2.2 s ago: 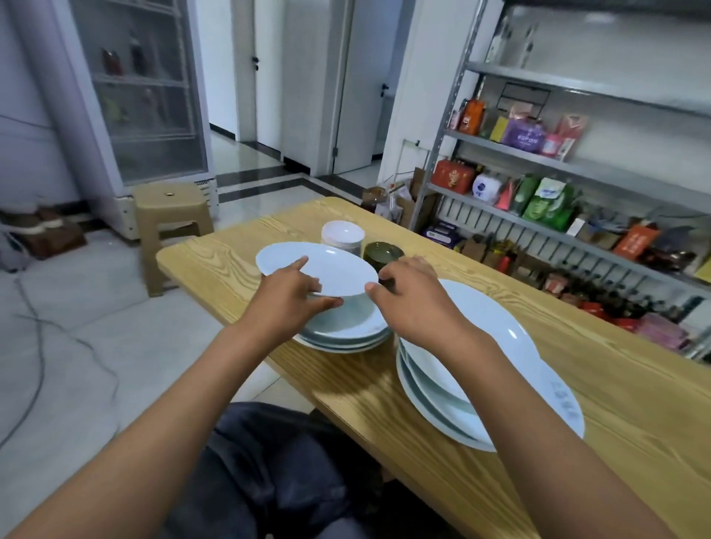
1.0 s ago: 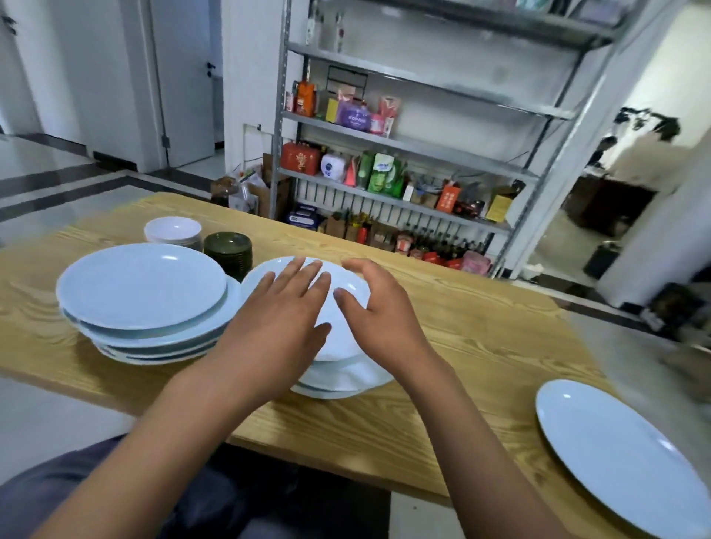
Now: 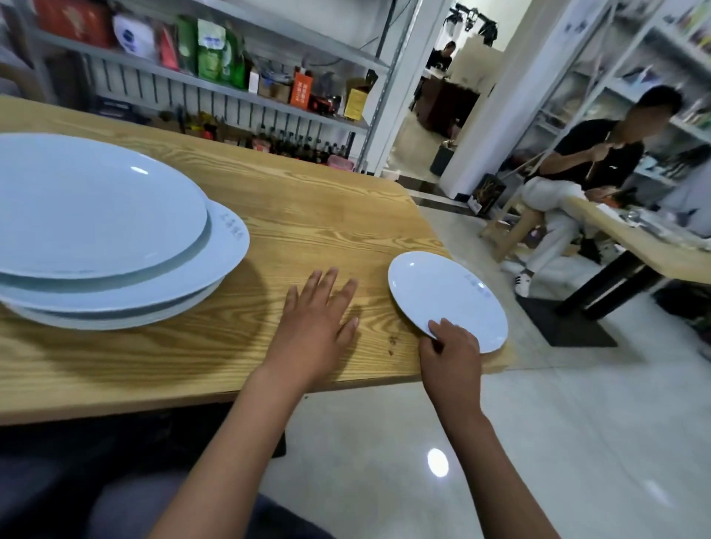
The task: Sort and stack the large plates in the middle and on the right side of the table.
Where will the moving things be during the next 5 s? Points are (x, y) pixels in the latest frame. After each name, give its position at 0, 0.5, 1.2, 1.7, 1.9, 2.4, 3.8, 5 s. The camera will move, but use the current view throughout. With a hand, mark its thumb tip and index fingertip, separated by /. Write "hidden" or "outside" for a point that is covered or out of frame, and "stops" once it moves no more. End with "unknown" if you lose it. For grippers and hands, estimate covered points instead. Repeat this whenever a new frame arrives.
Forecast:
pale blue oval plate with lettering: (448, 301) (429, 289) (186, 148) (102, 186) (125, 225) (110, 228) (204, 201) (273, 158)
stack of large pale blue oval plates: (106, 233) (106, 233) (106, 233) (106, 233) (106, 233) (106, 233) (176, 229) (251, 186)
left hand: (356, 314)/(353, 273) (354, 315)/(351, 269) (158, 249)/(165, 163) (92, 281)/(100, 237) (95, 300)/(101, 259) (59, 281)/(56, 227) (73, 278)/(79, 250) (173, 212)/(162, 189)
right hand: (428, 341)/(431, 322) (416, 329)/(417, 317) (239, 251)/(226, 224) (207, 256)/(211, 210) (219, 271)/(239, 225) (229, 285)/(249, 263) (234, 295)/(242, 248) (287, 227)/(290, 208)

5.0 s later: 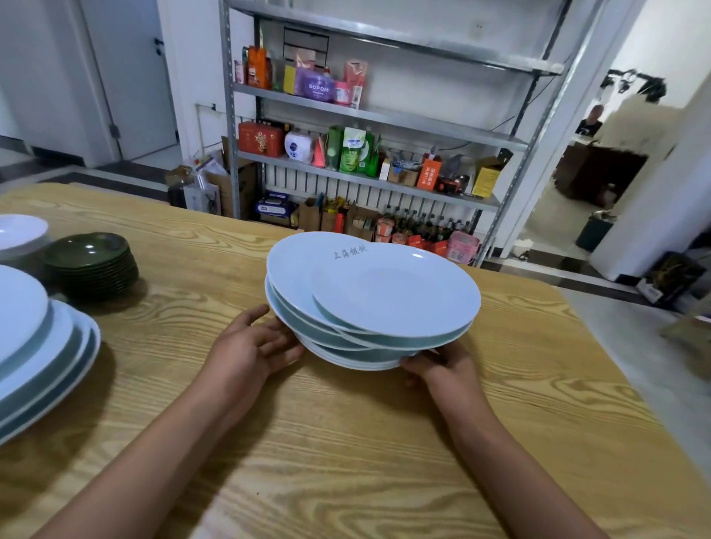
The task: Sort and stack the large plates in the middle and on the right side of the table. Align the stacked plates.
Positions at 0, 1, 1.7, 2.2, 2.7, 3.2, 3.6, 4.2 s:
pale blue oval plate with lettering: (396, 289) (417, 244) (418, 236) (409, 232) stops
stack of large pale blue oval plates: (367, 308) (394, 260) (396, 249) stops
stack of medium pale blue oval plates: (33, 350) (33, 350) (33, 350) (33, 350) (33, 350) (33, 350) (6, 335) (54, 361)
left hand: (280, 339)/(276, 307) (335, 282)/(341, 267) (336, 271)/(341, 259) (287, 364)/(288, 324) outside/(10, 509) outside outside outside
right hand: (404, 362)/(410, 336) (424, 295)/(426, 279) (429, 284)/(430, 278) (351, 342)/(363, 319) (156, 411)/(184, 368) (51, 445)/(59, 371) (44, 455)/(46, 378) (120, 431)/(101, 389)

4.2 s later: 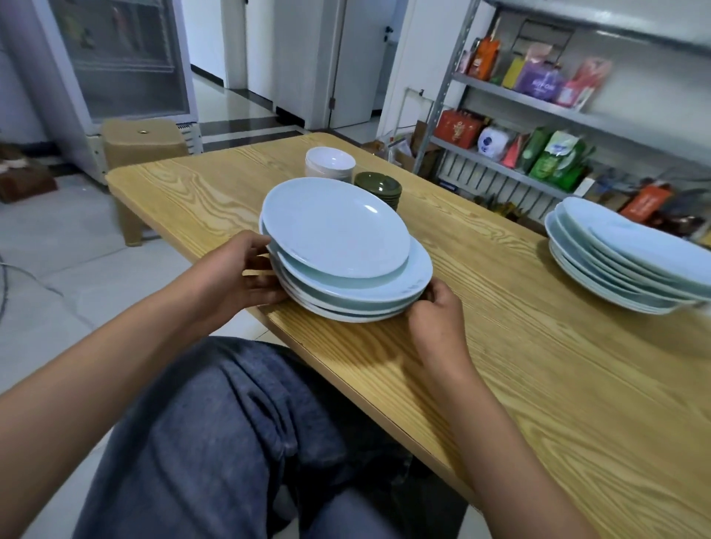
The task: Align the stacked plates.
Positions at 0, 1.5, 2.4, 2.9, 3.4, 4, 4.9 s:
stack of medium pale blue oval plates: (345, 251) (476, 228) (495, 207) stops
left hand: (270, 246)/(291, 251) (432, 189)/(441, 206) (437, 180)/(452, 190) (471, 256)/(473, 252) (565, 242)/(557, 240) (570, 248)/(565, 229) (581, 228)/(568, 231)
right hand: (410, 306)/(403, 274) (498, 270)/(501, 261) (505, 247)/(509, 243) (581, 325)/(583, 313) outside outside outside

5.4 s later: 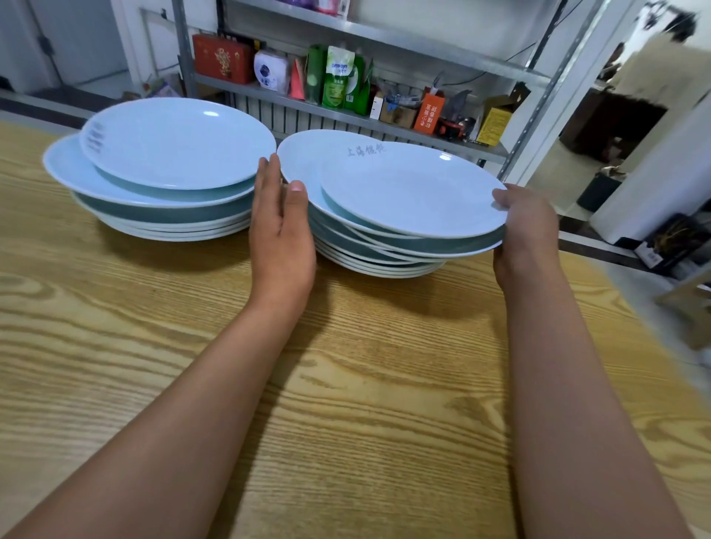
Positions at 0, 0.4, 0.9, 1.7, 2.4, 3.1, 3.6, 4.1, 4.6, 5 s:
pale blue oval plate with lettering: (414, 189) (408, 191) (394, 188) (396, 189) (388, 191) (385, 195) (385, 195) (385, 196) (388, 194) (381, 195)
left hand: (294, 182)/(272, 154) (323, 198)/(327, 191) (315, 196)/(295, 164) (330, 204)/(308, 167) (311, 191)/(289, 169) (302, 191)/(305, 185) (330, 191)/(324, 182) (337, 190)/(312, 176) (320, 185)/(304, 172) (316, 184)/(296, 168)
right hand: (491, 197)/(489, 184) (493, 192)/(478, 202) (488, 176)/(480, 197) (473, 192)/(470, 202) (469, 196)/(457, 203) (461, 194)/(451, 196) (453, 201)/(451, 202) (466, 207)/(453, 203) (447, 204)/(447, 204) (442, 213)/(455, 194)

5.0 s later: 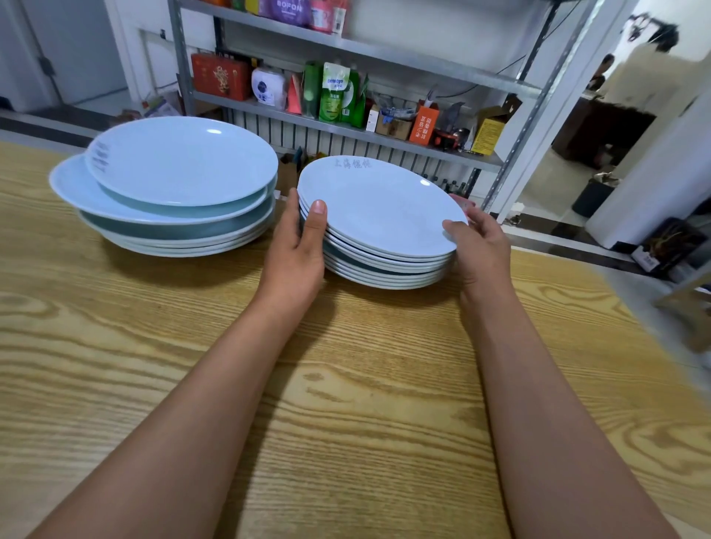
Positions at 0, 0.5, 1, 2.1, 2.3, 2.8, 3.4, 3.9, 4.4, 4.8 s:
pale blue oval plate with lettering: (382, 207) (370, 206) (393, 209) (385, 207) (387, 207) (395, 215) (420, 170) (419, 169) (433, 171) (408, 195)
stack of large pale blue oval plates: (382, 228) (371, 227) (388, 230) (385, 228) (384, 228) (388, 233) (405, 210) (404, 212) (415, 217) (398, 231)
smaller pale blue oval plate with lettering: hidden hidden hidden hidden hidden hidden (385, 233) (383, 238) (342, 203) (220, 139)
left hand: (319, 198)/(298, 182) (305, 196)/(286, 181) (299, 202)/(312, 200) (312, 204)/(311, 211) (315, 201)/(317, 210) (313, 223)/(318, 204) (368, 240)/(337, 240) (342, 245)/(322, 263) (279, 140)/(270, 155) (125, 80)/(118, 93)
right hand: (443, 223)/(455, 205) (445, 220)/(446, 210) (458, 224)/(460, 215) (459, 225)/(459, 217) (457, 226)/(457, 220) (460, 233)/(467, 245) (476, 208)/(480, 215) (474, 205)/(476, 212) (484, 210)/(489, 210) (463, 221)/(468, 228)

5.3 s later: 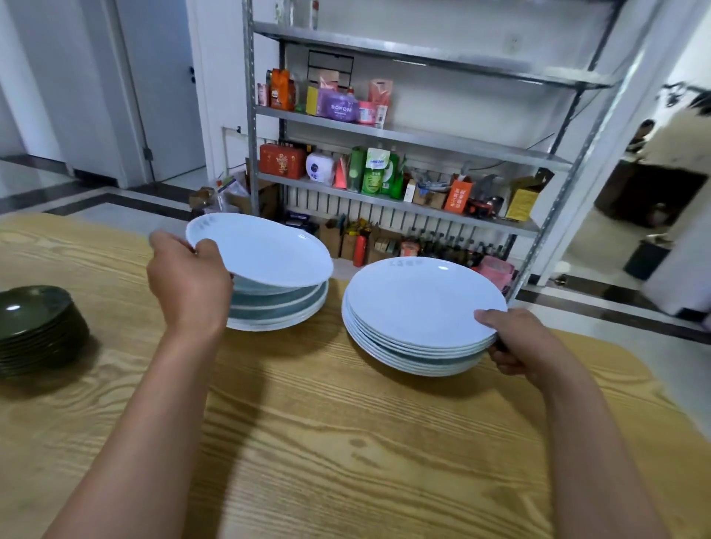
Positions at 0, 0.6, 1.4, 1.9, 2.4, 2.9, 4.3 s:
stack of medium pale blue oval plates: (270, 293) (270, 293) (257, 277) (260, 279) (257, 283) (276, 287) (277, 287)
smaller pale blue oval plate with lettering: (260, 250) (261, 257) (265, 255) (262, 260) (257, 268) (277, 272) (276, 271)
left hand: (193, 242)/(189, 245) (207, 270)/(190, 282) (207, 265)/(178, 249) (223, 269)/(186, 257) (209, 266)/(173, 257) (210, 275)/(212, 268) outside
right hand: (478, 314)/(489, 326) (466, 296)/(480, 311) (301, 219)/(317, 215) (284, 241)/(302, 241) (280, 243)/(294, 241) (301, 261)/(304, 238) (66, 383)/(31, 303)

